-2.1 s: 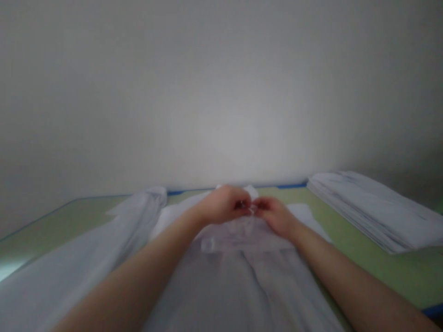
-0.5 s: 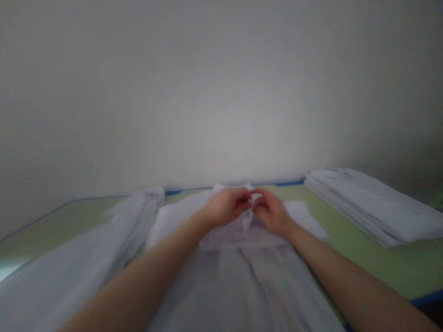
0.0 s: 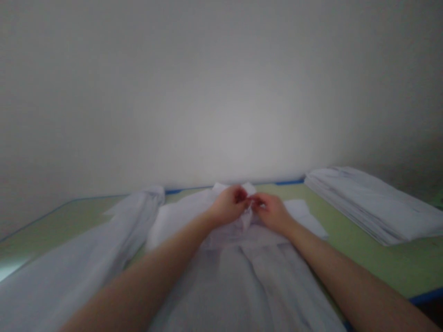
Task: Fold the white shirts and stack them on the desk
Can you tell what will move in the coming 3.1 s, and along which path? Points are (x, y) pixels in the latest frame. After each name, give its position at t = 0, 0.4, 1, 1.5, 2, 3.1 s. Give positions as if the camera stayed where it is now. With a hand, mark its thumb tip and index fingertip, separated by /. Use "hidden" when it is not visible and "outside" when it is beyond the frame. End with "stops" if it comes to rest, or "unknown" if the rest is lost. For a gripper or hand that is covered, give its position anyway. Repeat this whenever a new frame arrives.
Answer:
left hand: (249, 203)/(246, 201) (249, 206)/(249, 202) (250, 208)/(252, 203) (251, 218)/(252, 212) (249, 225)/(251, 220) (252, 206)/(255, 204)
right hand: (254, 206)/(247, 198) (251, 207)/(249, 205) (252, 211)/(251, 208) (251, 221)/(252, 218) (247, 229)/(251, 226) (254, 206)/(256, 206)

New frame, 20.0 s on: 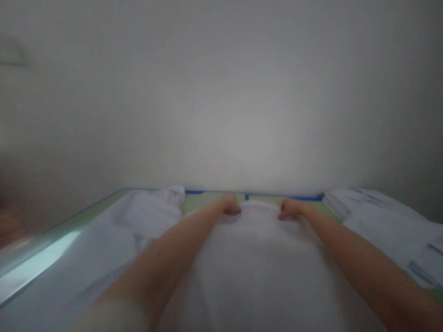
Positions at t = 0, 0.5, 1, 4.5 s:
white long-sleeved shirt: (260, 272) (250, 261) (243, 260) (259, 265)
right hand: (281, 219)/(285, 217) (270, 195)/(271, 194) (264, 202)/(265, 195) unknown

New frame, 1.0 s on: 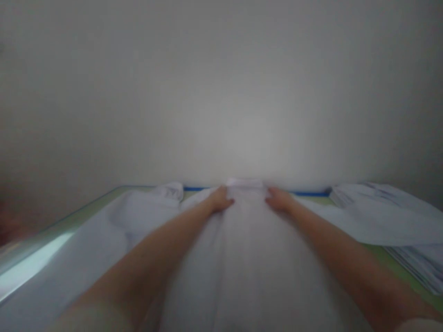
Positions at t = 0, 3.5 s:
white long-sleeved shirt: (246, 260) (262, 265)

